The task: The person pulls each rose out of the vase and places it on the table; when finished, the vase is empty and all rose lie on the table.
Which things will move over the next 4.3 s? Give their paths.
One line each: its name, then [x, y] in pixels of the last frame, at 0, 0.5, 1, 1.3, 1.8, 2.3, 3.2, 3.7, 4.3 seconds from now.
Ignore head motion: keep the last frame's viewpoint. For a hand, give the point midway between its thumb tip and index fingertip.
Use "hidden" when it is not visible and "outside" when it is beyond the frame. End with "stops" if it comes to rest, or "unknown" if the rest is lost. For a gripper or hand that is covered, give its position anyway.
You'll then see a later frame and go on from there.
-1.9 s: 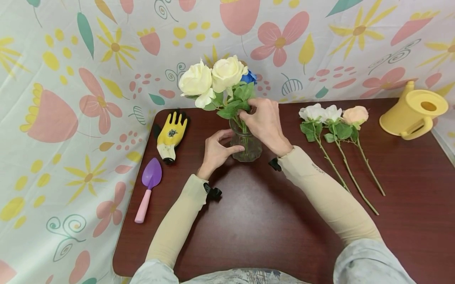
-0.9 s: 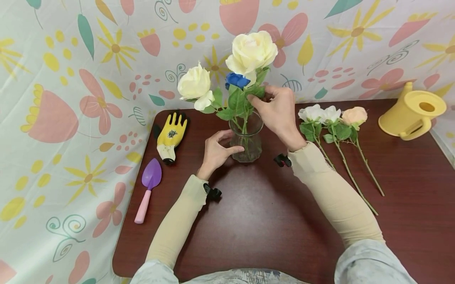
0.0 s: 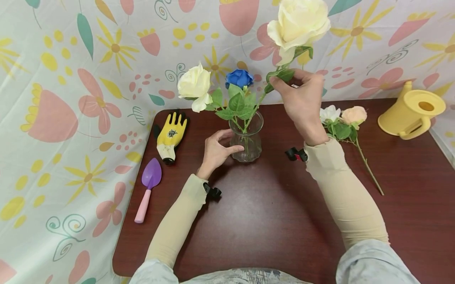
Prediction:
cream rose: [280, 77] [299, 72] [320, 69] [339, 68] [367, 70] [364, 81] [320, 113] [310, 127] [307, 135]
right hand: [279, 78] [296, 74] [318, 72] [337, 73] [369, 77] [364, 89] [324, 115] [315, 130] [317, 137]

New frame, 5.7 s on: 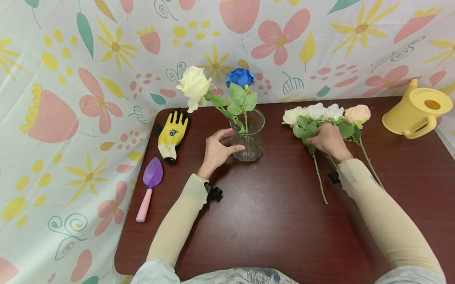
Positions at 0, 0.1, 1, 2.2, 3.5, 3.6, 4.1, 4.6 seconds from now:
right hand: [319, 142] [318, 142] [315, 125] [265, 110] [256, 118] [257, 118] [258, 111] [260, 103]

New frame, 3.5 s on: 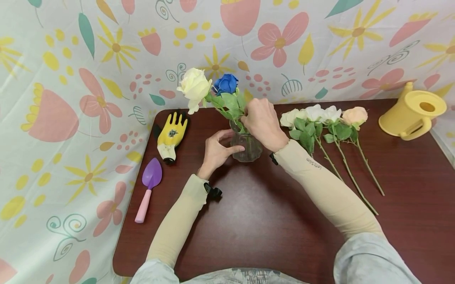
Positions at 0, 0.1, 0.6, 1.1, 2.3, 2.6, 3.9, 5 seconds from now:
blue rose: [237, 113] [237, 113] [246, 106] [250, 101] [267, 89] [273, 84] [311, 76] [320, 102]
right hand: [256, 119] [257, 119] [257, 112] [259, 104] [272, 90] [278, 86] [315, 76] [326, 100]

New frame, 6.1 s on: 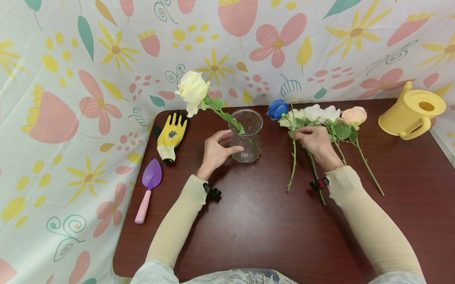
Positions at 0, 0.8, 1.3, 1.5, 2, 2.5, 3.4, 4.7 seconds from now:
right hand: [300, 133] [298, 140] [298, 141] [298, 141] [301, 135] [299, 121] [249, 114] [236, 117]

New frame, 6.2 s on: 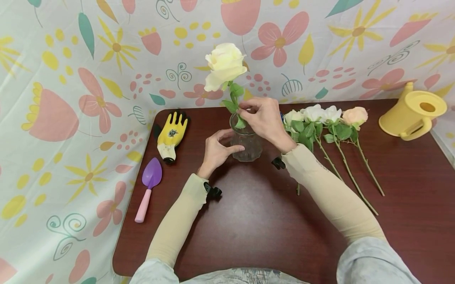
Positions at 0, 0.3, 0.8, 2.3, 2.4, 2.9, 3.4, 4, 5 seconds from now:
cream rose with drooping petal: [237, 108] [242, 108] [249, 105] [284, 90] [288, 88] [315, 81] [337, 79] [342, 86] [285, 130]
right hand: [245, 109] [250, 107] [256, 106] [288, 92] [293, 89] [317, 80] [342, 79] [347, 89] [291, 129]

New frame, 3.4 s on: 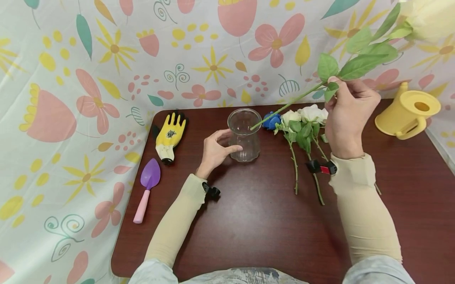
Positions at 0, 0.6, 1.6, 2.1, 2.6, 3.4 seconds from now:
cream rose with drooping petal: [333, 80] [338, 87] [282, 130] [272, 140] [269, 145] [271, 147]
right hand: [337, 79] [343, 89] [288, 129] [278, 139] [275, 143] [277, 146]

